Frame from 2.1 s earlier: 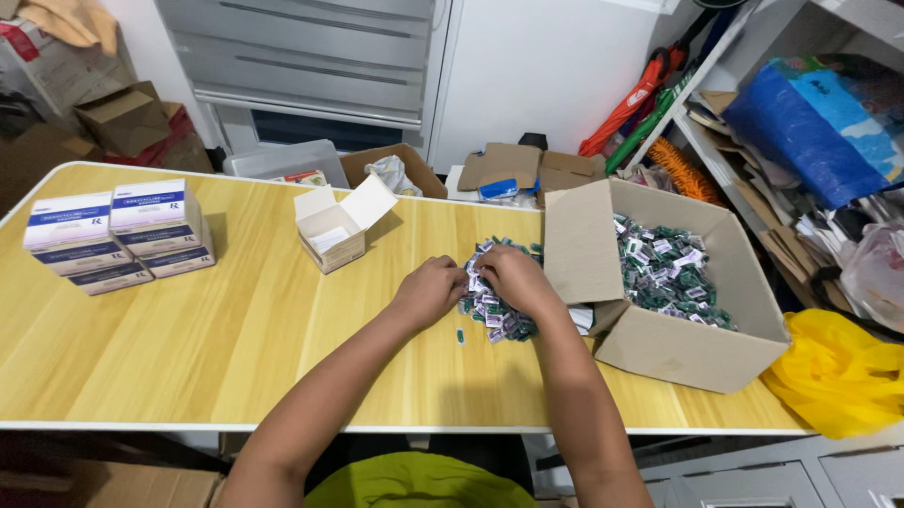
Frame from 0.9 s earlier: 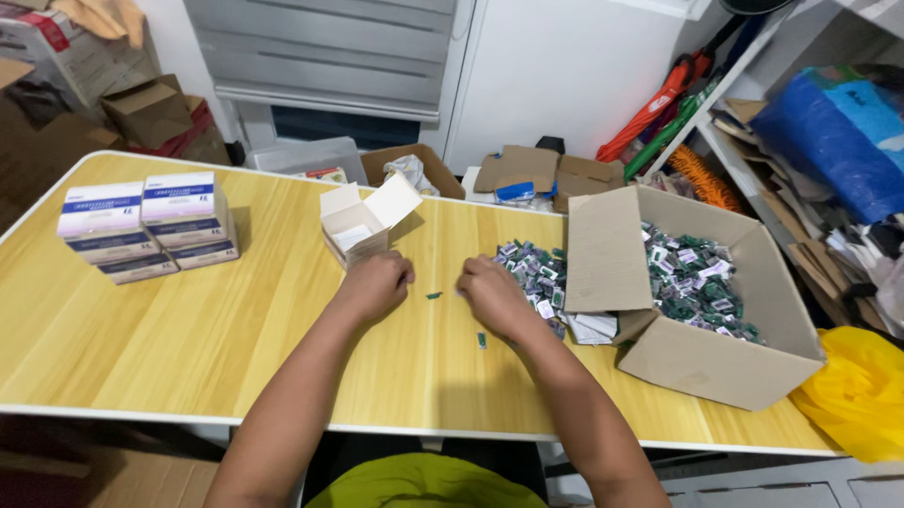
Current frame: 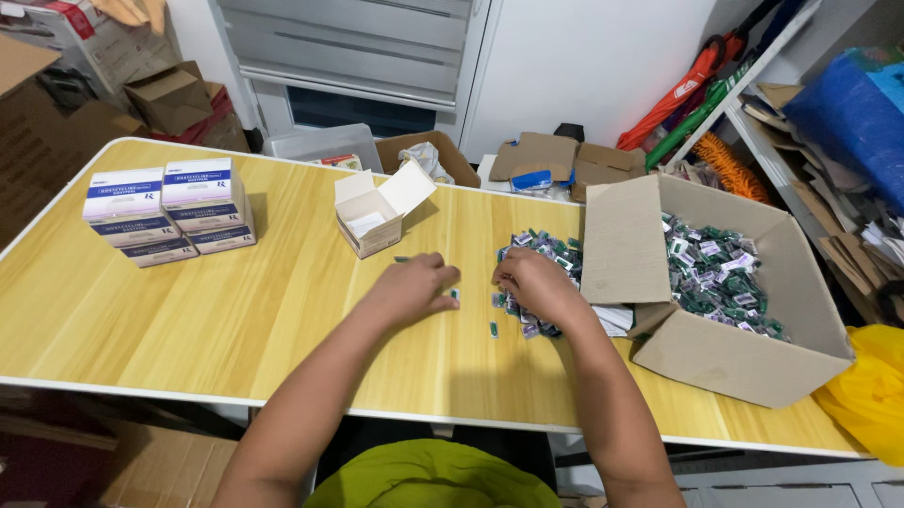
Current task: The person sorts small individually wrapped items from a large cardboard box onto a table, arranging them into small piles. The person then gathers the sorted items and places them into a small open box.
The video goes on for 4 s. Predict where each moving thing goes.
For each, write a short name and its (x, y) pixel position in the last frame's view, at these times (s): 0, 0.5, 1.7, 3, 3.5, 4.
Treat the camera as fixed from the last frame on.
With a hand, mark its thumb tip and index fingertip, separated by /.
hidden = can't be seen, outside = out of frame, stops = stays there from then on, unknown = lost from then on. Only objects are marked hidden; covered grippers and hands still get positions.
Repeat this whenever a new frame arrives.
small green wrapped packet: (455, 295) hidden (396, 311) stops
left hand: (451, 306)/(450, 283) (414, 298)/(418, 297) (407, 295)/(404, 291) (447, 274)/(439, 272) (451, 276)/(443, 271) (440, 269)/(437, 266)
right hand: (502, 285)/(500, 282) (503, 300)/(498, 299) (454, 307)/(451, 305) (460, 292)/(468, 285) (521, 252)/(519, 241) (492, 244)/(487, 236)

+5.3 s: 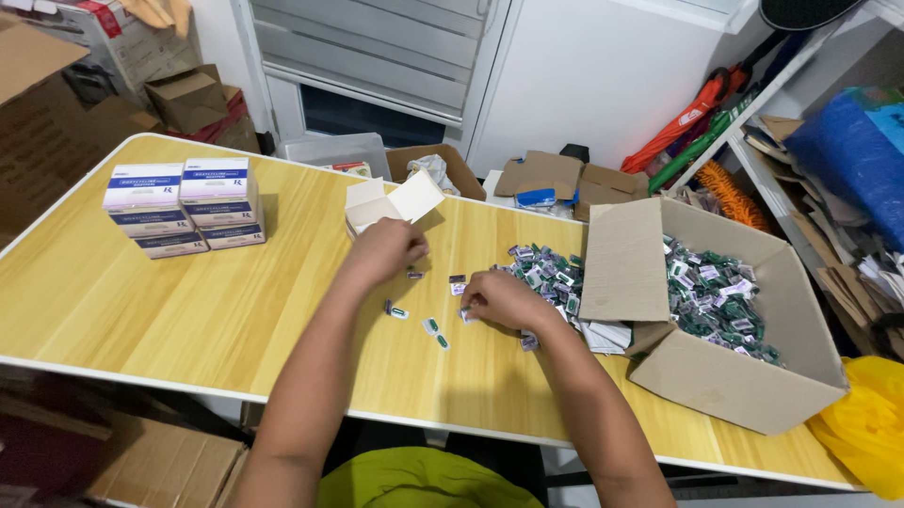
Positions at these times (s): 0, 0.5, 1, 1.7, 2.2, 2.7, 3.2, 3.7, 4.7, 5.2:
small purple and white packet: hidden hidden hidden (461, 298) (321, 304) stops
left hand: (421, 253)/(419, 250) (411, 270)/(410, 267) (420, 248)/(421, 240) (420, 275)/(420, 264) (444, 326)/(442, 324) (302, 283)/(301, 281) (417, 291)/(414, 289) (401, 281)/(397, 276) (308, 277)/(305, 275) (305, 314)/(289, 270)
right hand: (471, 320)/(468, 306) (448, 297)/(448, 292) (418, 306)/(410, 297) (473, 292)/(469, 286) (472, 294)/(467, 286) (466, 293)/(463, 285) (468, 292)/(465, 286) (467, 289)/(464, 281) (410, 274)/(409, 262) (378, 291)/(384, 282)

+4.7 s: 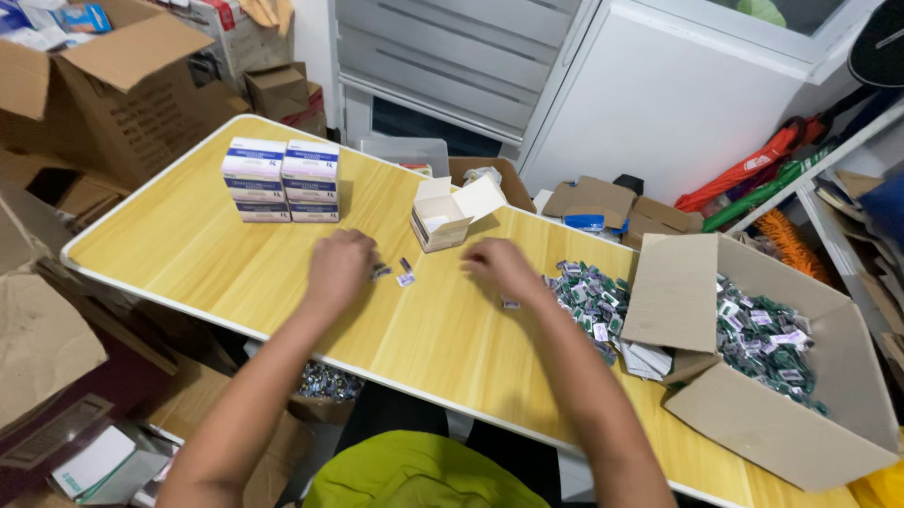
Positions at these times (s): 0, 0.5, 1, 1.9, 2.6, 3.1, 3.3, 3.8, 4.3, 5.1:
small purple and white packet: hidden hidden hidden hidden hidden (520, 288) (504, 307) stops
small purple and white packet: hidden hidden hidden hidden hidden (534, 278) (525, 296) stops
left hand: (372, 257)/(369, 254) (361, 291)/(352, 249) (363, 281)/(362, 243) (529, 288)/(522, 285) (491, 269)/(500, 259) (491, 265)/(500, 254) (494, 265)/(501, 254) (496, 270)/(509, 257) (501, 269)/(513, 257) (510, 270)/(512, 264)
right hand: (465, 268)/(465, 257) (431, 280)/(437, 273) (442, 260)/(441, 249) (585, 285)/(584, 275) (572, 262)/(567, 259) (532, 269)/(531, 260) (552, 272)/(549, 264) (527, 290)/(524, 282) (562, 296)/(553, 288) (576, 279)/(567, 276)

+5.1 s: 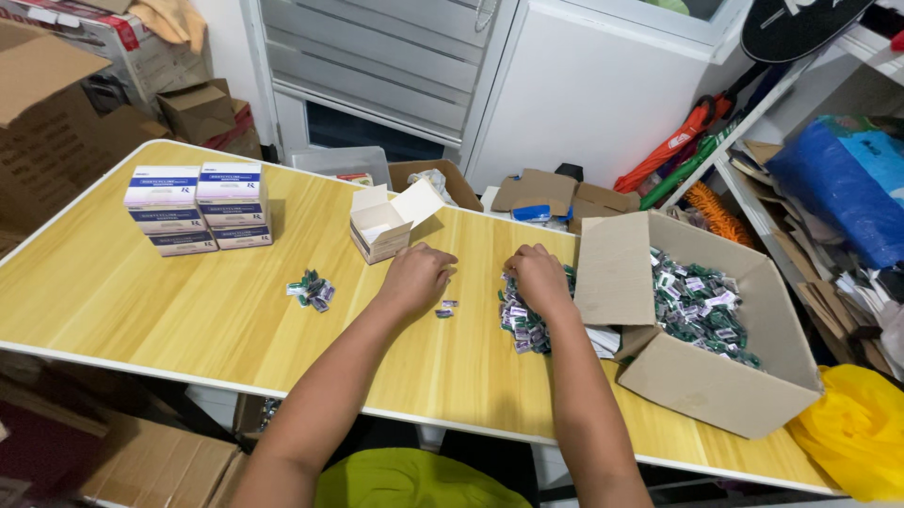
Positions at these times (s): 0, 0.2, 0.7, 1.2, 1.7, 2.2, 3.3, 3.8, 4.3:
left hand: (450, 272)/(451, 265) (449, 273)/(452, 265) (452, 279)/(456, 270) (455, 277)/(457, 269) (454, 278)/(457, 269) (451, 279)/(454, 270) (430, 264)/(430, 256) (417, 275)/(420, 275) (402, 280)/(403, 278)
right hand: (517, 272)/(508, 270) (508, 274)/(505, 276) (510, 285)/(506, 283) (510, 288)/(507, 282) (496, 296)/(496, 290) (506, 298)/(494, 281) (485, 292)/(487, 286) (478, 281)/(480, 277) (430, 287)/(432, 281)

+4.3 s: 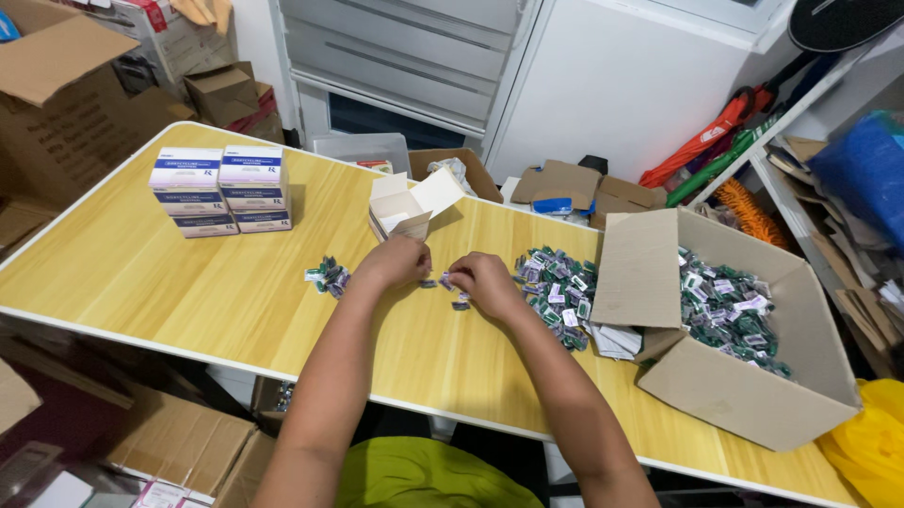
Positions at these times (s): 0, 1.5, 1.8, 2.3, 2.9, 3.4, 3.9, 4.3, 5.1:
left hand: (423, 271)/(424, 268) (427, 268)/(423, 268) (422, 261)/(417, 260) (422, 284)/(419, 277) (450, 304)/(443, 283) (429, 274)/(418, 271) (417, 260)/(413, 253) (428, 274)/(428, 264) (432, 256)/(436, 246)
right hand: (451, 279)/(453, 273) (477, 288)/(477, 281) (477, 288)/(477, 281) (475, 288)/(477, 282) (475, 287)/(476, 280) (475, 288)/(476, 281) (477, 279)/(476, 273) (450, 273)/(447, 263) (472, 268)/(475, 253)

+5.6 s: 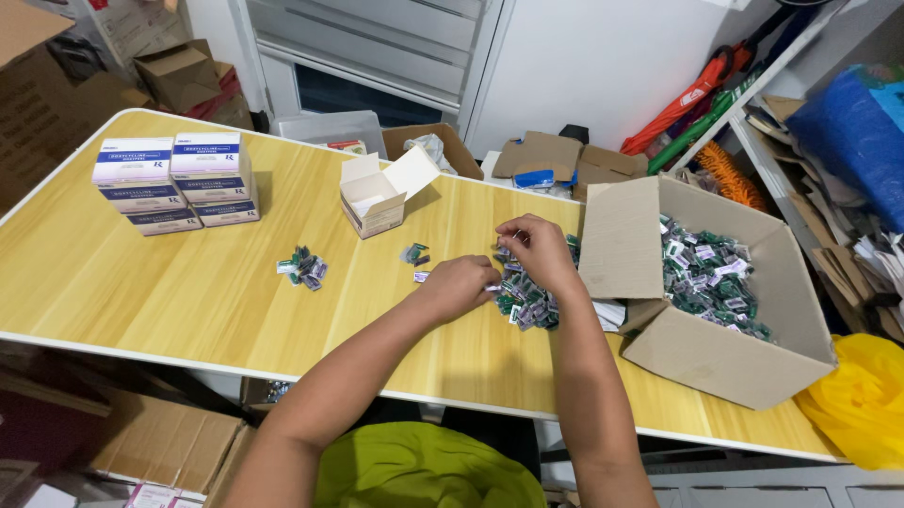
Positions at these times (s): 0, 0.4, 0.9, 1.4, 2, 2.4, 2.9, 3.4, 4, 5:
small green and white packet: (493, 288) (477, 267) (474, 254) (462, 236) (435, 244) (424, 252) hidden hidden hidden hidden
left hand: (489, 301)/(493, 288) (474, 272)/(471, 269) (465, 252)/(466, 251) (453, 233)/(457, 235) (428, 233)/(429, 230) (414, 245)/(420, 237) (398, 255)/(405, 248) (396, 257)/(402, 251) (396, 263)/(401, 252) (388, 268)/(385, 251)
right hand: (501, 241)/(501, 231) (514, 245)/(513, 238) (499, 258)/(496, 252) (481, 258)/(478, 252) (489, 258)/(491, 249) (490, 265)/(488, 257) (511, 268)/(511, 258) (500, 255)/(500, 246) (492, 263)/(493, 253) (447, 279)/(446, 273)

